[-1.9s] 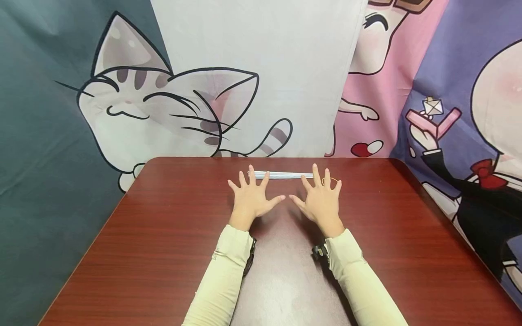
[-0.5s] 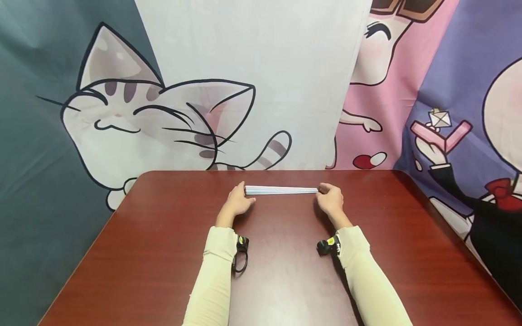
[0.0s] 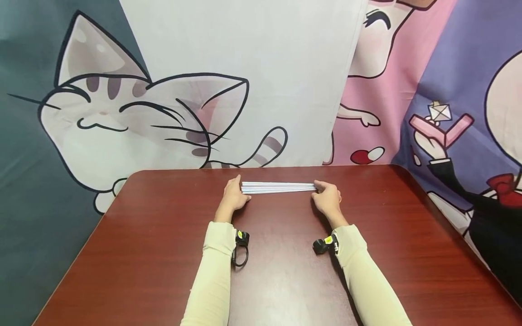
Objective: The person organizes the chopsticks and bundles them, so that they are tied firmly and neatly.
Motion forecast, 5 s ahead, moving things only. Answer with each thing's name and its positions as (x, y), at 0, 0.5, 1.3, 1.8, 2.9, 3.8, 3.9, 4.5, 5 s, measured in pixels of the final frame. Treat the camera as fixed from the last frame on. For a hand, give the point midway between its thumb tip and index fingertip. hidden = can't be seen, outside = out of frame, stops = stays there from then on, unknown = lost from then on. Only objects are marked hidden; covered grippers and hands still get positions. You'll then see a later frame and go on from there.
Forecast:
bundle of pastel chopsticks: (279, 187) (280, 190) (280, 193) (280, 196) (280, 198) (280, 200) (280, 200) (278, 199) (280, 194)
left hand: (243, 185) (247, 190) (248, 194) (248, 200) (244, 200) (245, 210) (245, 209) (244, 207) (249, 203)
right hand: (314, 187) (313, 187) (311, 191) (311, 195) (310, 199) (312, 201) (312, 201) (309, 200) (306, 191)

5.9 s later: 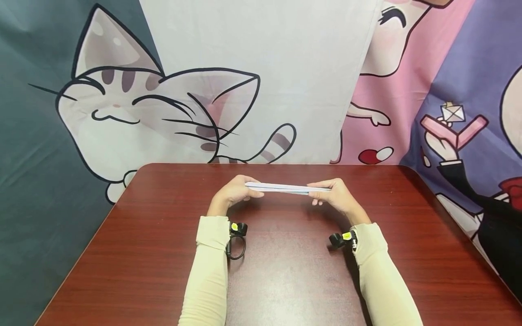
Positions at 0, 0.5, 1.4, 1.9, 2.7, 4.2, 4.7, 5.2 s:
bundle of pastel chopsticks: (288, 188) (289, 185) (299, 164) (299, 154) (298, 165) (292, 164) (287, 156) (293, 143)
yellow rubber band: (342, 195) (342, 195) (342, 195) (342, 195) (342, 195) (340, 195) (337, 196) (361, 152)
left hand: (260, 191) (262, 185) (266, 159) unknown
right hand: (309, 192) (309, 185) (325, 167) (332, 158) (322, 166) (346, 198) (347, 197) (356, 146)

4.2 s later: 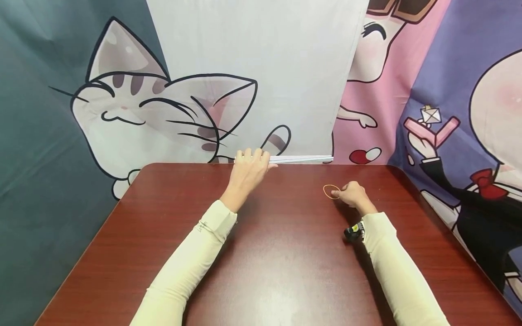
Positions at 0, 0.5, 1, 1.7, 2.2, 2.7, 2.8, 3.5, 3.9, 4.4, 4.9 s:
bundle of pastel chopsticks: (286, 159) (281, 152) (287, 140) (292, 151) (295, 151) (292, 155) (292, 155) (289, 154) (292, 151) (296, 158) (294, 158)
yellow rubber band: (331, 191) (329, 192) (346, 148) (319, 143) (321, 138) (316, 148) (315, 149) (323, 153) (329, 148) (328, 151) (322, 150)
left hand: (268, 162) (265, 155) (267, 146) (272, 155) (275, 157) (276, 158) (275, 158) (271, 157) (270, 158) (275, 163) (276, 159)
right hand: (337, 194) (338, 193) (343, 143) (319, 140) (318, 140) (314, 148) (313, 151) (321, 150) (332, 142) (328, 142) (316, 148)

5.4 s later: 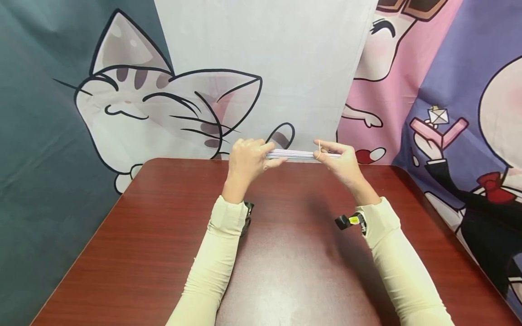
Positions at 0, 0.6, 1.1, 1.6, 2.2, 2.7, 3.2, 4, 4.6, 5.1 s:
yellow rubber band: (319, 150) (311, 151) (306, 167) (330, 152) (325, 157) (315, 152) (318, 159) (309, 156) (307, 158) (303, 158)
right hand: (315, 149) (308, 151) (303, 166) (336, 145) (324, 148) (328, 152) (315, 160) (315, 158) (306, 161) (304, 158)

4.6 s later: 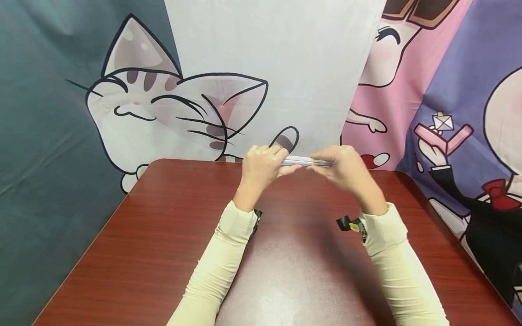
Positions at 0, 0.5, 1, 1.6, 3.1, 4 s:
left hand: (290, 163) (288, 161) (289, 162) (289, 161) (271, 144) unknown
right hand: (310, 164) (309, 161) (312, 158) (331, 156) (332, 160) unknown

